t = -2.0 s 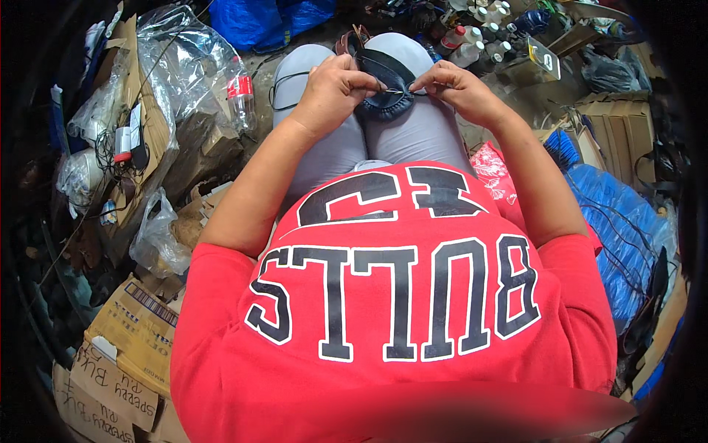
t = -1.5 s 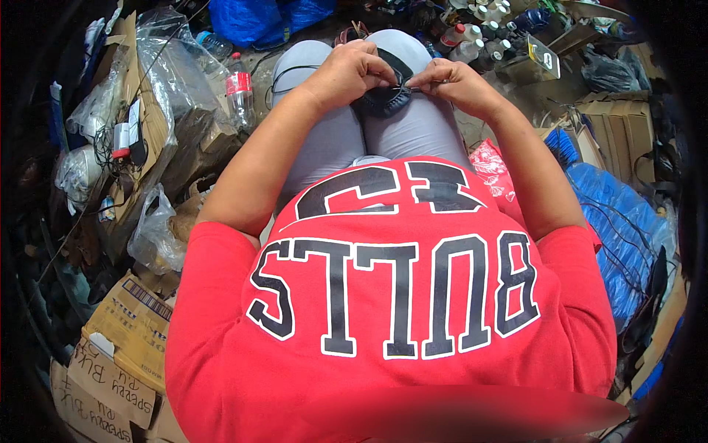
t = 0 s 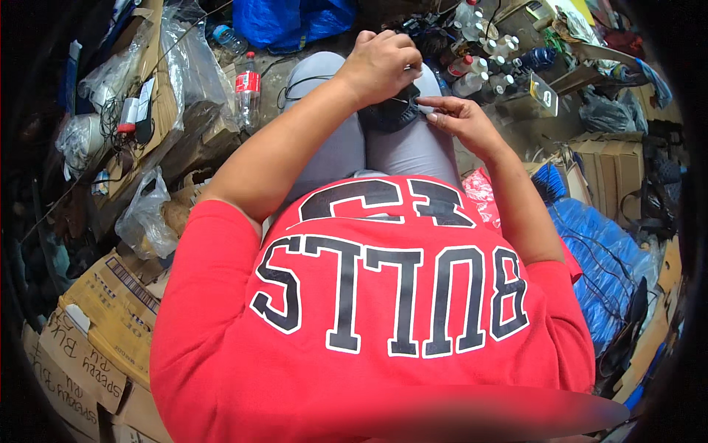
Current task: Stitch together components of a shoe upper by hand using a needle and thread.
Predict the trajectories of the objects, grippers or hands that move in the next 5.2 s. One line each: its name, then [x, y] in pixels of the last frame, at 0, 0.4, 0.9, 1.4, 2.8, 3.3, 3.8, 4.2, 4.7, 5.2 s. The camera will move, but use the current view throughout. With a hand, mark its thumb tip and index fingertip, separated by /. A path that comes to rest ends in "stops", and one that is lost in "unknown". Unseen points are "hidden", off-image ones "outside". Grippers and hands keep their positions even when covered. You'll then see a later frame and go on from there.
black and brown leather shoe upper: [393, 109] [393, 95] [396, 90] [397, 95] [385, 90] [385, 90] [385, 90] [391, 101] [392, 106] [392, 110]
black thread: [297, 84] [294, 81] [299, 78] [300, 79] [316, 93] [318, 100] [308, 91] [304, 70] stops
left hand: [415, 70]/[413, 64] [385, 107]/[389, 99] [400, 106]/[401, 99] [386, 106]/[386, 102] [251, 80]/[254, 81] [259, 93]/[260, 94] [74, 128]/[67, 125] [395, 96]/[404, 79] [404, 102]/[407, 97] [399, 111]/[415, 106]
right hand: [429, 120]/[417, 105] [426, 119]/[416, 104] [422, 112]/[416, 102] [436, 107]/[439, 110] [485, 99]/[484, 105] [462, 112]/[454, 112] [594, 186]/[598, 186] [440, 97]/[433, 87] [428, 108]/[424, 102] [437, 117]/[423, 111]

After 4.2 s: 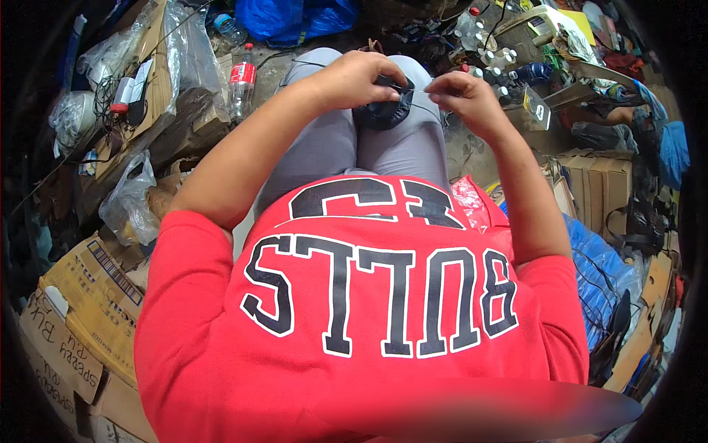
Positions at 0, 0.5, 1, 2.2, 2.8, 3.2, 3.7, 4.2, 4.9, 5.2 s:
black thread: [303, 63] [306, 61] [307, 60] [418, 96] [335, 72] [308, 90] [303, 77] [428, 121] [426, 122] [436, 133]
metal sewing needle: hidden [415, 107] [409, 111] [454, 88] [441, 97] [431, 104] [419, 113] [425, 105] [415, 104] [417, 105]
left hand: [390, 96]/[402, 80] [399, 103]/[402, 98] [393, 112]/[409, 108] [328, 26]/[356, 37] [291, 33]/[290, 56] [239, 57]/[244, 43] [414, 99]/[410, 93] [407, 94]/[410, 92] [405, 97]/[413, 95] [402, 102]/[413, 99]
right hand: [435, 101]/[429, 91] [422, 111]/[419, 105] [430, 121]/[417, 113] [480, 71]/[465, 79] [494, 88]/[489, 119] [500, 113]/[498, 97] [420, 116]/[437, 122] [444, 118]/[437, 107] [428, 113]/[423, 104] [431, 110]/[424, 104]

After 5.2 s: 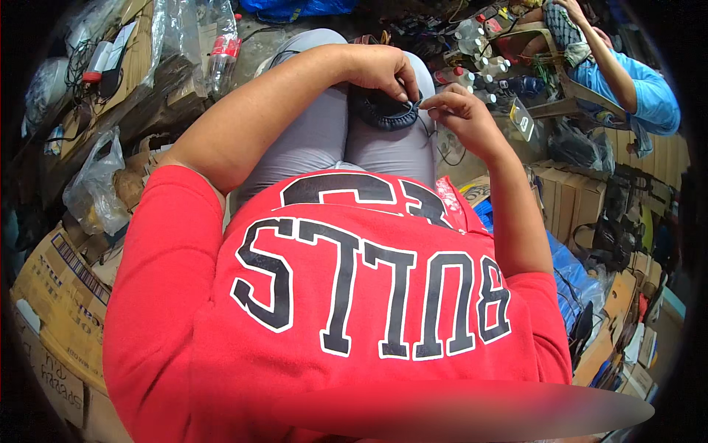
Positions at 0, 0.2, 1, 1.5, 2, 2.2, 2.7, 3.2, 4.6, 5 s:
black and brown leather shoe upper: [386, 104] [385, 102] [393, 96] [394, 95] [395, 92] [396, 95] [401, 95] [408, 100] [372, 112] [372, 112]
black thread: [431, 137] [436, 136] [293, 49] [294, 58] [292, 57] [294, 58] [294, 59] [300, 53] [325, 72] [441, 144]
metal sewing needle: hidden hidden [379, 95] [394, 104] [394, 106] [395, 104] [392, 101] [396, 105] hidden hidden
left hand: [403, 102]/[414, 100] [400, 104]/[413, 101] [369, 77]/[393, 74] [371, 98]/[387, 95] [372, 102]/[383, 99] [380, 97]/[393, 95] [380, 105]/[386, 96] [384, 99]/[385, 94] [295, 78]/[297, 77] [420, 80]/[418, 104]
right hand: [431, 113]/[425, 107] [427, 114]/[419, 107] [421, 123]/[416, 110] [425, 124]/[412, 111] [426, 123]/[410, 110] [421, 120]/[407, 108] [416, 116]/[408, 101] [424, 109]/[427, 112] [458, 124]/[457, 124] [488, 66]/[466, 71]

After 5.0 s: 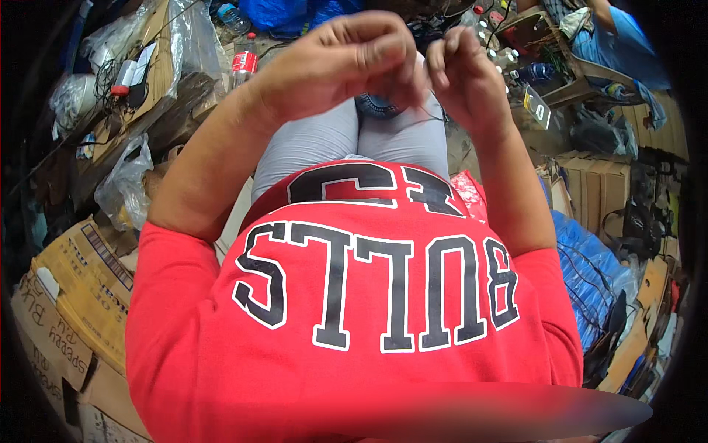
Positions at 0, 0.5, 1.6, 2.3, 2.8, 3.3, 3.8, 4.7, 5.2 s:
black and brown leather shoe upper: [378, 105] [378, 105] [378, 105] [355, 101] [344, 108] [343, 108] [328, 76] [328, 76] [340, 75]
black thread: [429, 115] [294, 68] [284, 127] [262, 77] [238, 97] [219, 102] [263, 101] [236, 81] [247, 96]
metal sewing needle: hidden hidden hidden [385, 99] [367, 102] hidden hidden hidden hidden
right hand: [468, 40]/[447, 49] [570, 174]/[577, 175] [443, 91]/[433, 79] [396, 98]/[388, 93] [389, 109]/[375, 102] [372, 102]/[363, 98] [358, 68]/[354, 64] [432, 62]/[425, 69] [357, 75]/[356, 64]

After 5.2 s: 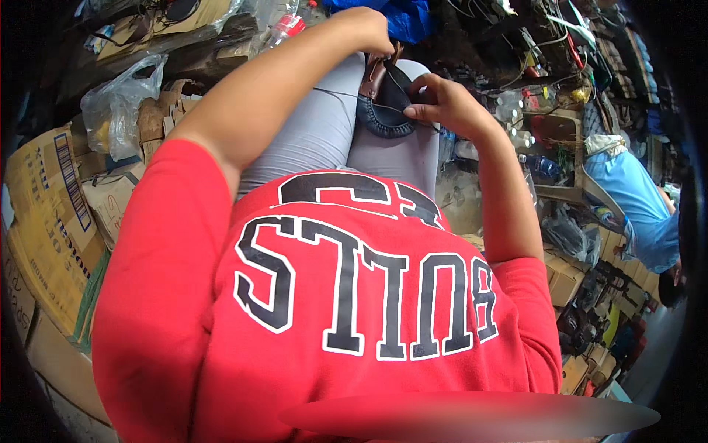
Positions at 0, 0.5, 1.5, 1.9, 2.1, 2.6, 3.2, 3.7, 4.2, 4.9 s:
black and brown leather shoe upper: [386, 95] [408, 71] [399, 85] [402, 91] [402, 87] [400, 107] [397, 111] [396, 110] [393, 99] [393, 99]
black thread: [334, 93] [334, 93] [319, 76] [326, 69] [340, 55] [325, 37] [313, 39] [318, 43] [328, 40] [335, 53]
metal sewing needle: hidden hidden hidden hidden [492, 135] [428, 126] [422, 124] [420, 119] [416, 122] [414, 122]
left hand: [384, 50]/[370, 38] [355, 24]/[351, 23] [393, 145]/[399, 131] [392, 144]/[394, 129] [392, 132]/[395, 116] [401, 109]/[420, 105] [401, 111]/[416, 106] [405, 113]/[417, 110] [364, 78]/[398, 73] [381, 109]/[395, 107]
right hand: [410, 111]/[412, 97] [428, 108]/[431, 128] [426, 121]/[436, 135] [442, 147]/[458, 158] [491, 144]/[492, 161] [444, 134]/[437, 124] [436, 135]/[432, 123] [433, 130]/[424, 121] [428, 141]/[422, 124] [435, 133]/[419, 120]

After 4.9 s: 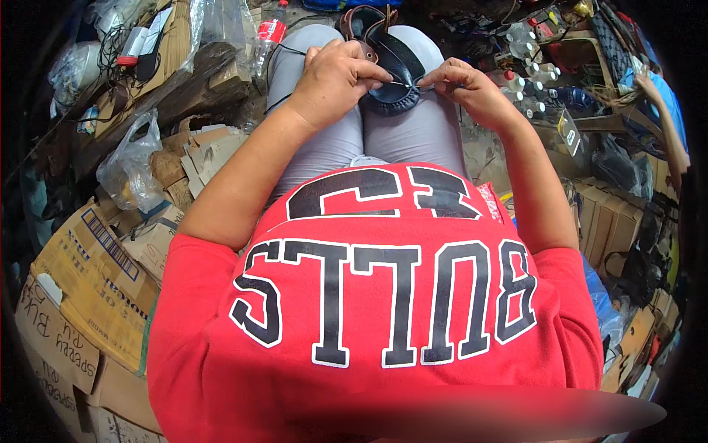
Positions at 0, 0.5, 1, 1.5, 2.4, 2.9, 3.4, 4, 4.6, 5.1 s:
black and brown leather shoe upper: [388, 69] [390, 69] [388, 67] [390, 69] [386, 74] [390, 66] [396, 63] [398, 62] [400, 60] [396, 70]
black thread: [285, 53] [288, 51] [281, 55] [281, 56] [389, 57] [288, 72] [293, 71] [302, 61] stops
metal sewing needle: [417, 86] [417, 87] [414, 89] [420, 87] [421, 87] [419, 88] [424, 90] [430, 93] hidden hidden
left hand: [376, 85]/[388, 78] [375, 86]/[387, 81] [376, 96]/[389, 89] [379, 87]/[390, 76] [392, 27]/[384, 20] [385, 88]/[387, 75] [398, 86]/[400, 78] [394, 78]/[395, 75] [396, 82]/[398, 78] [390, 83]/[395, 77]
right hand: [444, 91]/[421, 83] [445, 97]/[421, 86] [434, 102]/[419, 89] [427, 97]/[417, 81] [428, 97]/[418, 84] [427, 97]/[418, 84] [419, 90]/[418, 85] [444, 97]/[447, 100] [473, 96]/[477, 96] [435, 87]/[430, 86]

